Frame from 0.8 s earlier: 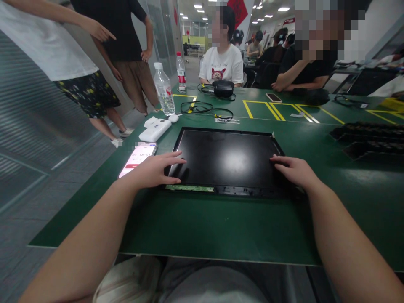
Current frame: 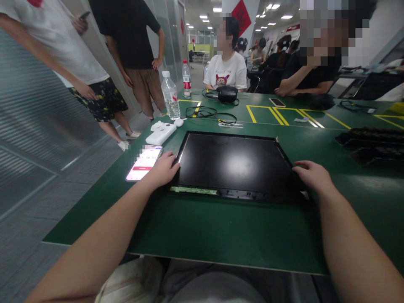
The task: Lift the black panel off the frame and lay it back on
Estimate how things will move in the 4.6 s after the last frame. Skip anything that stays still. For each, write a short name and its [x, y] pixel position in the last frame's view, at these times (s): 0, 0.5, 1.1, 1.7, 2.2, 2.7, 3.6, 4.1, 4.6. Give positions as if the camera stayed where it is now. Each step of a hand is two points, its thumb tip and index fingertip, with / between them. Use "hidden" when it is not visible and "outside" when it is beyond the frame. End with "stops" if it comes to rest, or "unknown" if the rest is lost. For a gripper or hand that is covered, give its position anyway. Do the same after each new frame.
black panel: [235, 162] [233, 162] [233, 158] [233, 158] [233, 158] [233, 157] [234, 155] [234, 153] [236, 149]
left hand: [180, 163]/[179, 160] [179, 163]/[184, 159] [180, 158]/[180, 150] [187, 155]/[183, 148] [188, 161]/[180, 148] [191, 158]/[188, 150] [185, 151]/[189, 144] [190, 157]/[192, 143] [191, 160]/[189, 137]
right hand: [293, 168]/[292, 167] [289, 169]/[289, 167] [289, 169]/[290, 167] [289, 169]/[290, 167] [290, 169]/[290, 167] [289, 169]/[290, 167] [289, 169]/[289, 166] [289, 168]/[290, 165] [295, 159]/[290, 162]

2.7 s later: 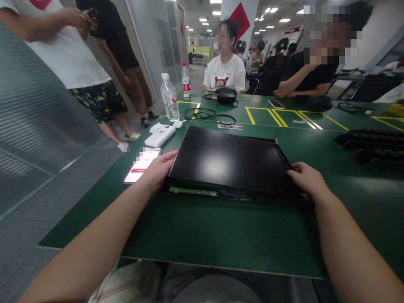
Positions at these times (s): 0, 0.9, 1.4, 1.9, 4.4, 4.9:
black panel: [231, 159] [231, 157] [231, 156] [233, 151] hidden hidden
left hand: [189, 160]/[186, 152] [182, 153]/[187, 146] [188, 160]/[190, 145] [189, 162]/[187, 139] [190, 173]/[190, 164] [190, 174]/[191, 165]
right hand: [287, 171]/[288, 169] [287, 171]/[288, 168] [287, 170]/[288, 167] [293, 161]/[288, 164] unknown

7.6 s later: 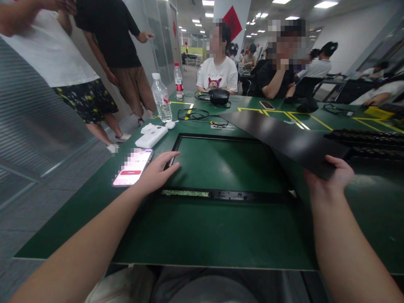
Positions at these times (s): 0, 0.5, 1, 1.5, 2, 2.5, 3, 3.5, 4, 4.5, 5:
black panel: [287, 140] [256, 145] [220, 152] [206, 152] [211, 154] [218, 156] [221, 159] stops
left hand: [180, 164]/[182, 155] [151, 142]/[170, 141] [149, 147]/[160, 128] [147, 146]/[156, 127] [157, 150]/[165, 133] [167, 158]/[175, 137] [172, 160]/[177, 144] [175, 162]/[179, 147] stops

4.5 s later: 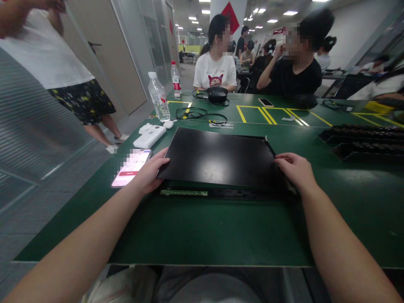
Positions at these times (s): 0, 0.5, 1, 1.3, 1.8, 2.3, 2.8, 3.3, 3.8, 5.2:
right hand: [276, 160]/[275, 159] [278, 161]/[275, 160] [279, 162]/[275, 160] [277, 163]/[272, 162] [271, 164]/[268, 162] [270, 165]/[268, 163] [270, 166]/[267, 165] [269, 166]/[266, 165] [271, 166]/[268, 164] [275, 164]/[271, 164]

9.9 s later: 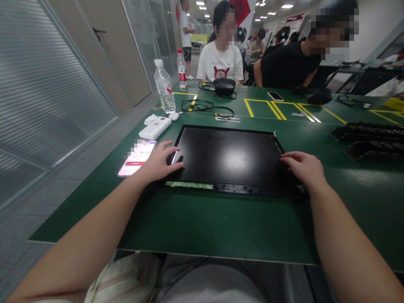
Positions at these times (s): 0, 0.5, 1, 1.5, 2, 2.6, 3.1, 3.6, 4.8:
left hand: [185, 164]/[181, 152] [185, 178]/[184, 156] [184, 172]/[182, 154] [179, 182]/[185, 157] [179, 181]/[184, 166] [178, 181]/[179, 171] [179, 180]/[180, 170] [179, 161]/[178, 153] [180, 155]/[173, 143]

